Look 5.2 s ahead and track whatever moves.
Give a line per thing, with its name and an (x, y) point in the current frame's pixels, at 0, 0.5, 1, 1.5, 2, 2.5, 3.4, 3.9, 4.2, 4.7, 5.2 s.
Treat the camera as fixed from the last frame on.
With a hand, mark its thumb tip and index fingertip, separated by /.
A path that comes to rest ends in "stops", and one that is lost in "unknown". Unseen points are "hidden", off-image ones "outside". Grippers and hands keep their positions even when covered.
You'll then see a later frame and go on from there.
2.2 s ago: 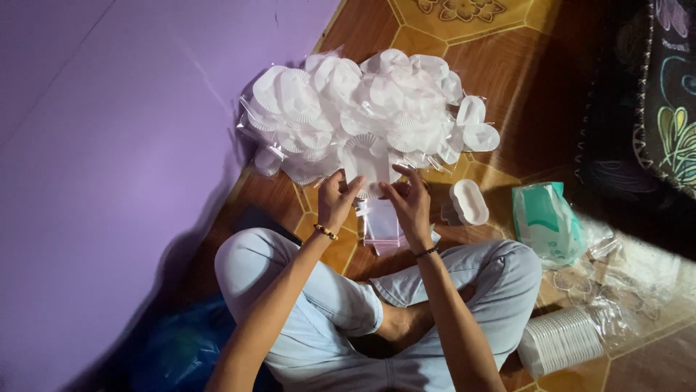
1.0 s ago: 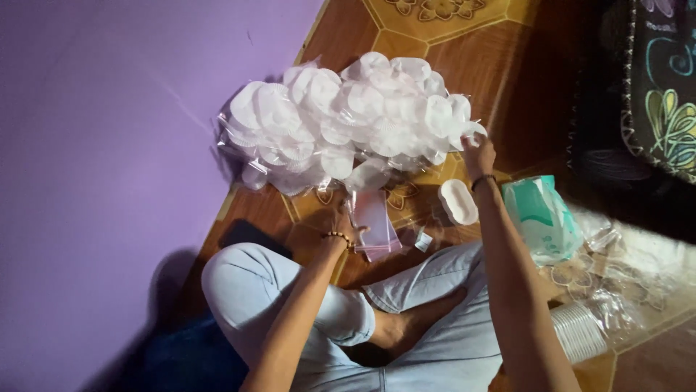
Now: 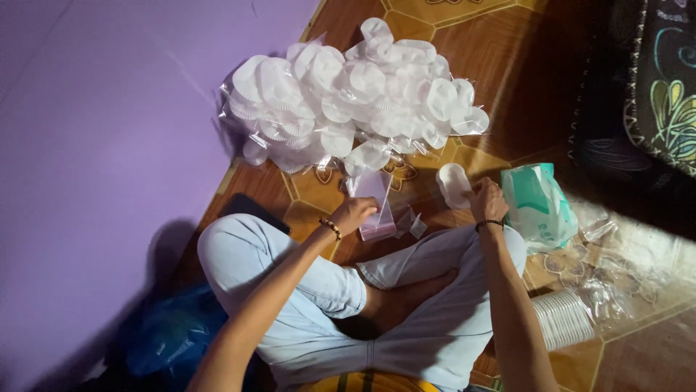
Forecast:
white oval paper liner: (455, 185) (462, 179) (404, 197) (350, 179) (365, 166) (381, 172) (366, 174) (369, 175) (365, 176) (360, 168) (359, 165)
small clear plastic bag: (370, 201) (346, 171) (333, 161) (334, 167) (348, 169) (344, 158) (348, 158) (351, 162) (355, 167) (358, 163) (357, 161)
left hand: (378, 209)/(380, 210) (344, 168)/(336, 144) (342, 158)/(330, 141) (344, 164)/(332, 148) (357, 168)/(367, 168) (337, 157)/(331, 141) (347, 161)/(335, 137) (350, 164)/(337, 138) (352, 167)/(341, 142) (359, 174)/(349, 147) (358, 173)/(349, 149)
right hand: (462, 193)/(476, 189) (481, 183)/(483, 184) (420, 194)/(419, 192) (364, 188)/(349, 180) (376, 174)/(369, 173) (396, 180)/(392, 178) (389, 180)/(386, 174) (390, 178)/(386, 176) (377, 173)/(385, 152) (362, 165)/(371, 167) (362, 166)/(370, 169)

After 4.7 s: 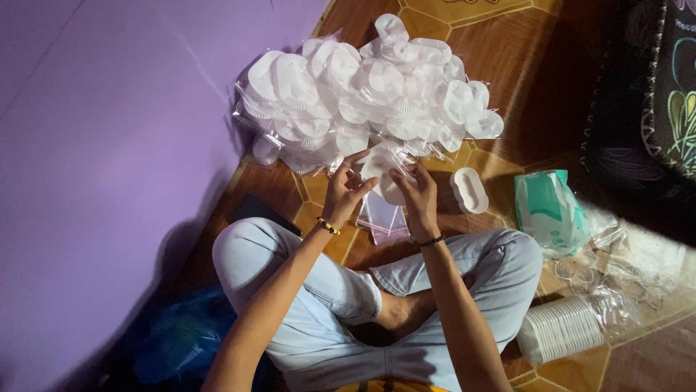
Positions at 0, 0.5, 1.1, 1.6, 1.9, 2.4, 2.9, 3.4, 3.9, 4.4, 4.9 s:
white oval paper liner: (385, 177) (385, 174) (380, 167) (379, 162) (372, 170) (383, 193) (384, 199) (393, 183) (377, 163) (404, 153) (453, 91)
small clear plastic bag: (385, 173) (385, 171) (381, 165) (380, 161) (373, 170) (383, 193) (384, 199) (393, 183) (377, 163) (404, 153) (453, 91)
left hand: (377, 181)/(366, 152) (376, 179)/(367, 154) (383, 177)/(367, 176) (384, 187)/(370, 178) (362, 165)/(358, 161) (378, 172)/(373, 166) (373, 167)/(372, 162) (384, 174)/(379, 169) (369, 175)/(363, 181) (376, 178)/(370, 165) (375, 211)/(372, 197)
right hand: (384, 172)/(393, 175) (385, 174)/(392, 177) (387, 181)/(391, 177) (386, 177)/(397, 180) (381, 187)/(396, 185) (389, 177)/(399, 153) (386, 171)/(398, 147) (405, 160)/(424, 140) (385, 179)/(409, 155) (417, 163)/(425, 158) (470, 92)/(478, 96)

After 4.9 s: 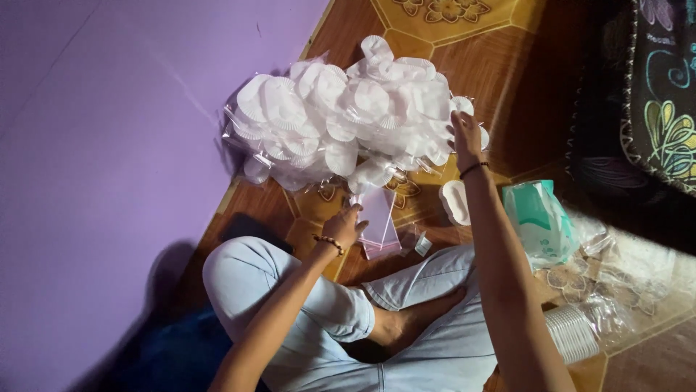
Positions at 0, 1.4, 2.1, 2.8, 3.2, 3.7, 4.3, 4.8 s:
white oval paper liner: (455, 201) (460, 206) (480, 190) (349, 213) (348, 199) (368, 194) (368, 199) (362, 202)
small clear plastic bag: (376, 220) (375, 221) (345, 191) (328, 188) (341, 188) (348, 186) (317, 180) (349, 185)
left hand: (366, 225)/(363, 211) (360, 218)/(356, 204) (342, 180)/(329, 164) (340, 175)/(326, 166) (323, 164)/(341, 164) (354, 188)/(345, 161) (335, 174)/(334, 163) (350, 180)/(345, 164)
right hand: (452, 107)/(461, 110) (468, 202)/(475, 202) (487, 193)/(495, 201) (365, 211)/(353, 201) (372, 197)/(363, 185) (376, 197)/(367, 187) (395, 197)/(392, 193) (383, 196)/(381, 189)

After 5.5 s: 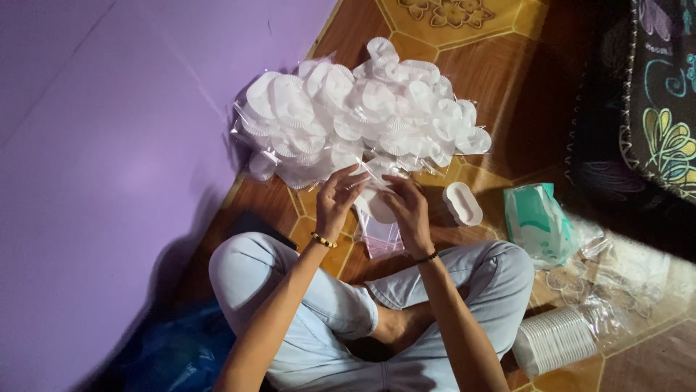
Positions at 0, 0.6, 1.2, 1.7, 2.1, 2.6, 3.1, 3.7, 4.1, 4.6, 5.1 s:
white oval paper liner: (380, 198) (381, 189) (372, 184) (373, 183) (373, 180) (363, 189) (376, 207) (380, 212) (382, 206) (370, 176) (373, 182)
small clear plastic bag: (376, 183) (381, 183) (374, 182) (375, 182) (377, 179) (363, 189) (376, 207) (380, 212) (382, 206) (370, 176) (373, 182)
left hand: (365, 185)/(359, 164) (361, 185)/(355, 164) (364, 192)/(355, 191) (373, 195)/(357, 199) (378, 204)/(365, 204) (344, 180)/(342, 186) (369, 190)/(364, 174) (367, 187)/(366, 177) (365, 187)/(362, 179) (375, 193)/(363, 196) (373, 195)/(366, 191)
right hand: (379, 194)/(383, 177) (380, 189)/(387, 189) (374, 189)/(382, 189) (381, 192)/(390, 189) (377, 188)/(390, 194) (386, 218)/(391, 175) (378, 190)/(389, 171) (383, 187)/(393, 167) (387, 183)/(399, 167) (378, 193)/(392, 171) (382, 193)/(389, 181)

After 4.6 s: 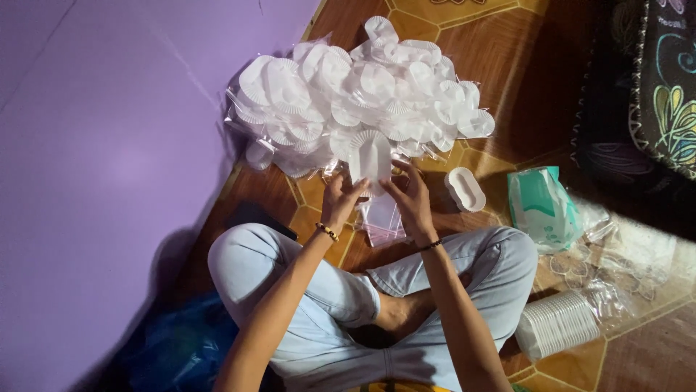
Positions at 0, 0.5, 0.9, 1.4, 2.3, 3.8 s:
white oval paper liner: (370, 162) (373, 169) (445, 105) (449, 105) hidden hidden
small clear plastic bag: (370, 162) (373, 169) (445, 105) (449, 105) hidden hidden
left hand: (375, 179)/(364, 183) (373, 182)/(366, 177) (374, 191)/(369, 178) (378, 199)/(378, 191) (379, 271)/(360, 269) (402, 292)/(380, 284)
right hand: (378, 179)/(392, 157) (382, 179)/(390, 167) (444, 117)/(446, 123) (445, 142)/(458, 133) (486, 189)/(490, 182) (463, 187)/(476, 183)

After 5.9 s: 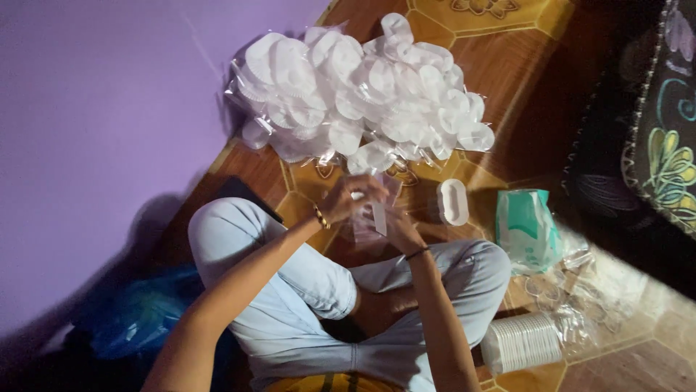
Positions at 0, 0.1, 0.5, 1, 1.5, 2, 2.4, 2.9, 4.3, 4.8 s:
white oval paper liner: (378, 216) (377, 218) (414, 207) (406, 219) (371, 196) (412, 181) (407, 186) (398, 188) (401, 187) (401, 182)
small clear plastic bag: (368, 207) (367, 200) (368, 194) (363, 178) (353, 148) (368, 170) (376, 160) (378, 161) (385, 172) (390, 173)
left hand: (363, 193)/(354, 187) (370, 175)/(374, 174) (358, 162)/(358, 157) (361, 156)/(357, 157) (371, 166)/(369, 167) (378, 179)/(390, 174) (362, 161)/(365, 144) (368, 164)/(367, 139) (376, 177)/(350, 125) (377, 180)/(354, 128)
right hand: (387, 219)/(388, 211) (371, 220)/(368, 213) (403, 215)/(405, 213) (408, 218)/(405, 221) (383, 199)/(370, 187) (411, 177)/(403, 172) (411, 184)/(405, 182) (409, 186)/(408, 186) (407, 178)/(419, 180) (399, 182)/(414, 166)

